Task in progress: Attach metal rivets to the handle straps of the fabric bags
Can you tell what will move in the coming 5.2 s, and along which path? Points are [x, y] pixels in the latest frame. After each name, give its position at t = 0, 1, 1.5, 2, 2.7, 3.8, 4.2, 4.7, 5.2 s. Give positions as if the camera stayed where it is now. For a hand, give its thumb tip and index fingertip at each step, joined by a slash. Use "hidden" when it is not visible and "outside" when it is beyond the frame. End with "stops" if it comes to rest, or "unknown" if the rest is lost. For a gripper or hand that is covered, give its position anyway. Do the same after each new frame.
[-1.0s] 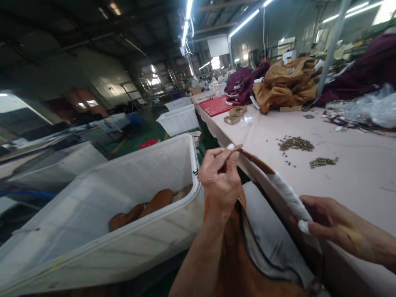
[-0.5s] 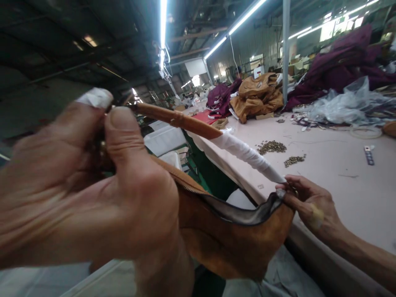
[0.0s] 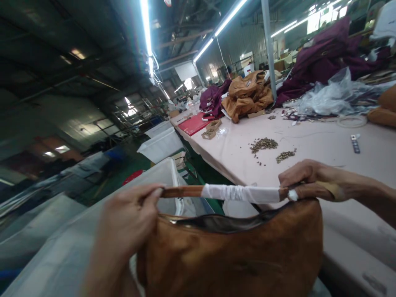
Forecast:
brown fabric bag with wrapped handle: [235, 252] [229, 245] [260, 252] [258, 252] [254, 242] [249, 231] [249, 233] stops
left hand: [159, 193]/[161, 190] [236, 183]/[236, 192] [245, 196]/[245, 199] [243, 195]/[244, 195] [248, 193]/[251, 190] [245, 186]/[247, 189] stops
right hand: [290, 199]/[290, 205] [250, 237]/[239, 219] [281, 231]/[280, 229] unknown

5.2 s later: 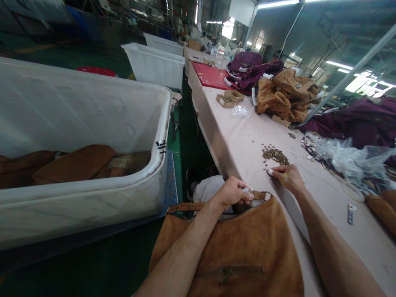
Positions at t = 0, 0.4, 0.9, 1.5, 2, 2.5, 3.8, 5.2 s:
brown fabric bag with wrapped handle: [234, 254] [238, 260] [237, 270] [238, 273] [238, 278] [244, 285] [239, 281] outside
left hand: [258, 198]/[253, 199] [257, 200]/[255, 197] [254, 202]/[256, 199] [256, 205]/[256, 200] [257, 207]/[256, 200] [253, 207]/[255, 198] [257, 208]/[255, 207] [262, 216]/[260, 216]
right hand: [271, 171]/[271, 172] [272, 175]/[276, 179] [266, 204]/[260, 201] [265, 207]/[260, 205] [261, 206]/[263, 204] [272, 213]/[271, 210] [276, 185]/[273, 184] [285, 195]/[285, 195]

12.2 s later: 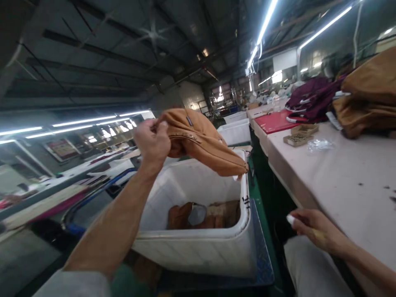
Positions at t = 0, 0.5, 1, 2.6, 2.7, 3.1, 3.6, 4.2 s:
brown fabric bag with wrapped handle: [201, 142] [226, 260] outside outside outside outside outside outside
right hand: [291, 220]/[291, 225] [308, 241]/[291, 205] [347, 269]/[346, 262] outside outside outside outside outside

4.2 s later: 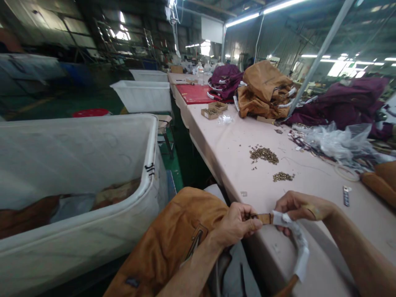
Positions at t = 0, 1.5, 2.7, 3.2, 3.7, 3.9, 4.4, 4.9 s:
brown fabric bag with wrapped handle: [176, 247] [176, 273] [178, 278] [176, 282] [175, 286] [176, 285] [174, 286] [171, 279]
left hand: [266, 226]/[258, 227] [258, 231]/[256, 229] [260, 239]/[261, 233] [262, 243]/[262, 234] [263, 245]/[263, 234] [263, 245]/[263, 234] [262, 251]/[262, 236] [253, 235]/[254, 236]
right hand: [287, 219]/[280, 223] [272, 185]/[270, 183] [272, 239]/[264, 235] [272, 240]/[265, 239] [272, 238]/[265, 237] [272, 240]/[262, 234] [275, 241]/[268, 236] [278, 240]/[273, 246]

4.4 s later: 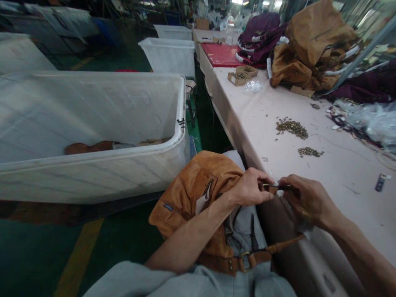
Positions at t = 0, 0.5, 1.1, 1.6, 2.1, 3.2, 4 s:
brown fabric bag with wrapped handle: [198, 203] [196, 197] [197, 187] [196, 190] [194, 197] stops
left hand: [273, 195]/[275, 187] [267, 183]/[267, 185] [268, 179]/[263, 178] [269, 184]/[263, 182] [270, 189]/[265, 188] [271, 194]/[270, 188] [270, 194]/[270, 190]
right hand: [286, 191]/[281, 187] [290, 189]/[286, 192] [294, 169]/[291, 166] [300, 152]/[300, 156] [282, 187]/[275, 184] [279, 189]/[280, 187] [274, 190]/[278, 185]

